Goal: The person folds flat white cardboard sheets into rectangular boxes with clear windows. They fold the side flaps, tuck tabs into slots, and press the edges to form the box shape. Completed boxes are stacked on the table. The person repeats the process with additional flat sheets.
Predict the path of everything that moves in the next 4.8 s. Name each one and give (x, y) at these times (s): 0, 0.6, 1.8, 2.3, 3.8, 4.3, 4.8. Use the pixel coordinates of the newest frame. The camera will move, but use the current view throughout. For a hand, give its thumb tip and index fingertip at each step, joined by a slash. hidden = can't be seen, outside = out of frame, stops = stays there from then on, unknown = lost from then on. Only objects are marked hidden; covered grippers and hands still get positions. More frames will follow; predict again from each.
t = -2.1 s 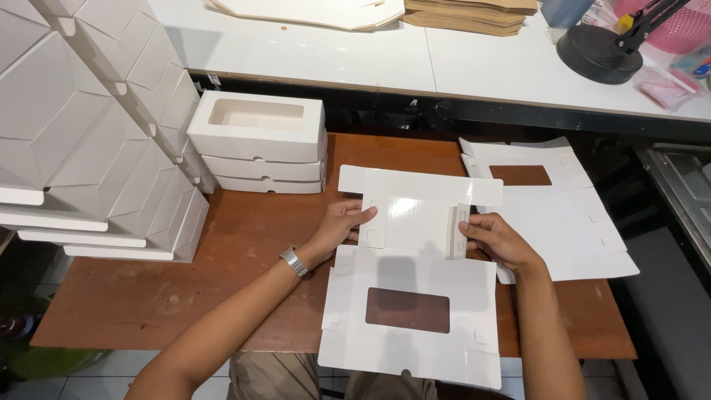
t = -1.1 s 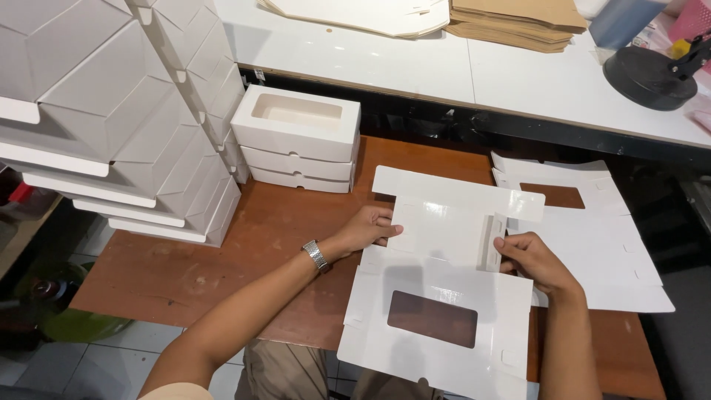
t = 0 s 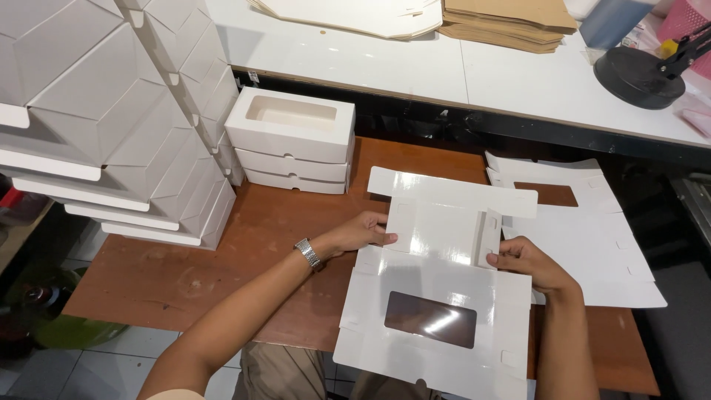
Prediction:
white cardboard box blank with window: (438, 272) (435, 272) (443, 283) (448, 275) (445, 298) (449, 293) (440, 281)
left hand: (402, 238)/(406, 226) (401, 237)/(406, 225) (397, 212)/(402, 211) (413, 236)/(394, 188) (394, 196)/(404, 190) (398, 223)/(403, 197) (386, 203)/(389, 202)
right hand: (493, 257)/(484, 259) (486, 257)/(484, 262) (503, 225)/(495, 231) (517, 218)/(506, 218) (500, 217)/(498, 221) (507, 213)/(502, 216) (515, 210)/(510, 205)

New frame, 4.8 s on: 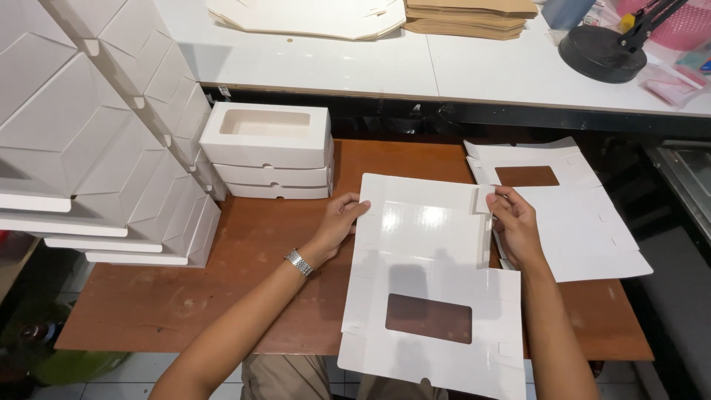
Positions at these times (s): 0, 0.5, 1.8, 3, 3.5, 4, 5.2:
white cardboard box blank with window: (428, 274) (430, 277) (424, 288) (411, 278) stops
folded white box with window: (265, 133) (265, 133) (265, 133) (265, 133) (265, 133) (265, 133) (278, 151)
folded white box with window: (271, 176) (271, 176) (271, 176) (271, 176) (271, 176) (271, 176) (275, 190)
left hand: (367, 203)/(371, 202) (372, 201)/(371, 199) (364, 190)/(377, 197) (368, 198)/(369, 191) (395, 222)/(401, 211) (357, 195)/(359, 181) (349, 212)/(342, 145)
right hand: (493, 196)/(489, 192) (491, 195)/(487, 189) (473, 206)/(476, 212) (465, 211)/(467, 190) (458, 222)/(463, 189) (460, 219)/(466, 189) (464, 211)/(461, 198)

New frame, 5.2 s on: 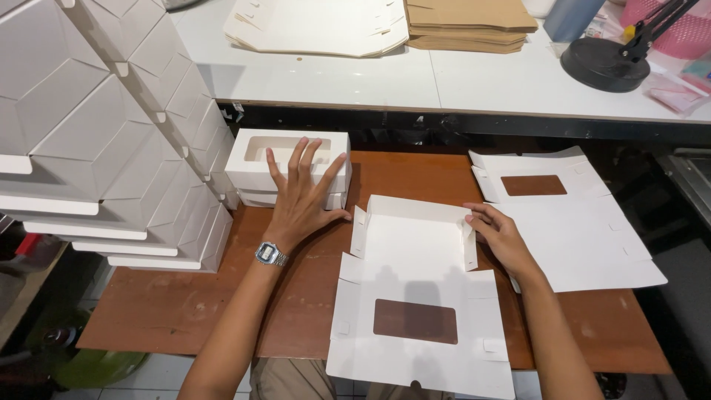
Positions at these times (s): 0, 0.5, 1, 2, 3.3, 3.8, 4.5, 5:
left hand: (355, 218)/(347, 154) (331, 203)/(349, 160) (328, 188)/(343, 153) (324, 176)/(330, 151) (367, 210)/(370, 202) (378, 210)/(375, 199) (376, 212)/(369, 194) (376, 212)/(367, 201)

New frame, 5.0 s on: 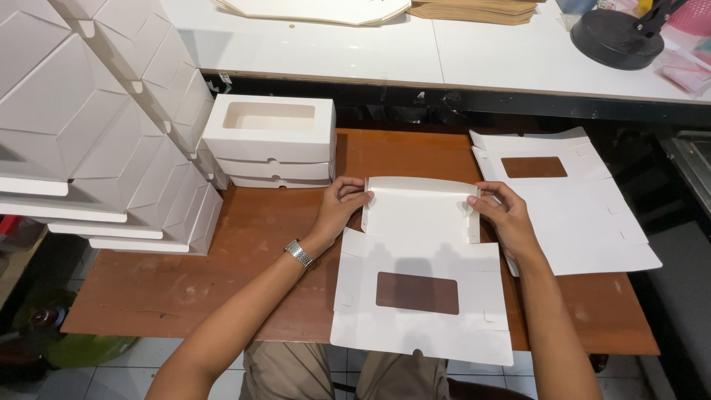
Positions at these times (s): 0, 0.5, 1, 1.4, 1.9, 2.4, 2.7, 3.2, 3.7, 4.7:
left hand: (373, 195)/(363, 183) (368, 199)/(368, 184) (480, 209)/(467, 210) (475, 201)/(473, 198) (480, 201)/(476, 193) (470, 192)/(470, 189) (470, 191)/(469, 189) (470, 194)/(470, 192) (473, 195)/(472, 193) (476, 199)/(470, 195)
right hand: (471, 203)/(476, 190) (473, 198)/(476, 204) (465, 210)/(472, 204) (466, 214)/(474, 202) (474, 208)/(476, 199) (488, 194)/(481, 197) (485, 193)/(480, 200) stops

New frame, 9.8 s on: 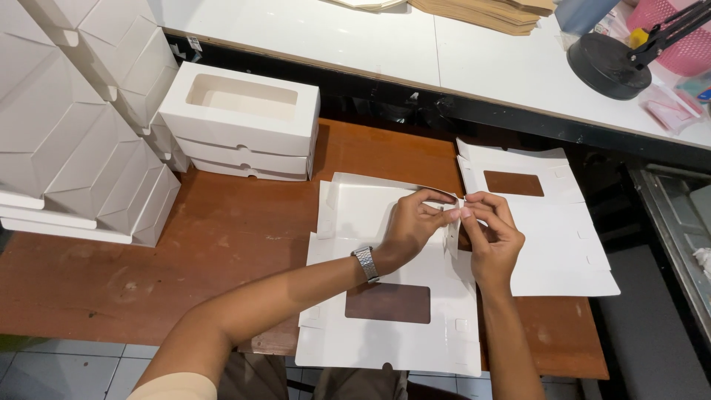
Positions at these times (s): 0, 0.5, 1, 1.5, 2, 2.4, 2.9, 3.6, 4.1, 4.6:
white cardboard box blank with window: (390, 267) (391, 267) (390, 273) (388, 281) (360, 295) (359, 288) (350, 289) (406, 275) (429, 241) (434, 258)
left hand: (463, 211)/(453, 200) (457, 203)/(449, 195) (467, 208)/(459, 200) (487, 335)/(493, 323) (450, 329)/(420, 319) (431, 282)/(438, 247) (427, 271)/(425, 270) (487, 277)/(494, 275) (454, 299)/(459, 303) (435, 367)/(415, 359)
right hand: (465, 210)/(459, 213) (461, 215)/(450, 208) (540, 211)/(463, 203) (528, 197)/(465, 200) (443, 245)/(433, 241) (435, 264)/(431, 250) (440, 262)/(435, 261) (515, 239)/(508, 255) (479, 320)/(469, 317) (466, 370)/(457, 368)

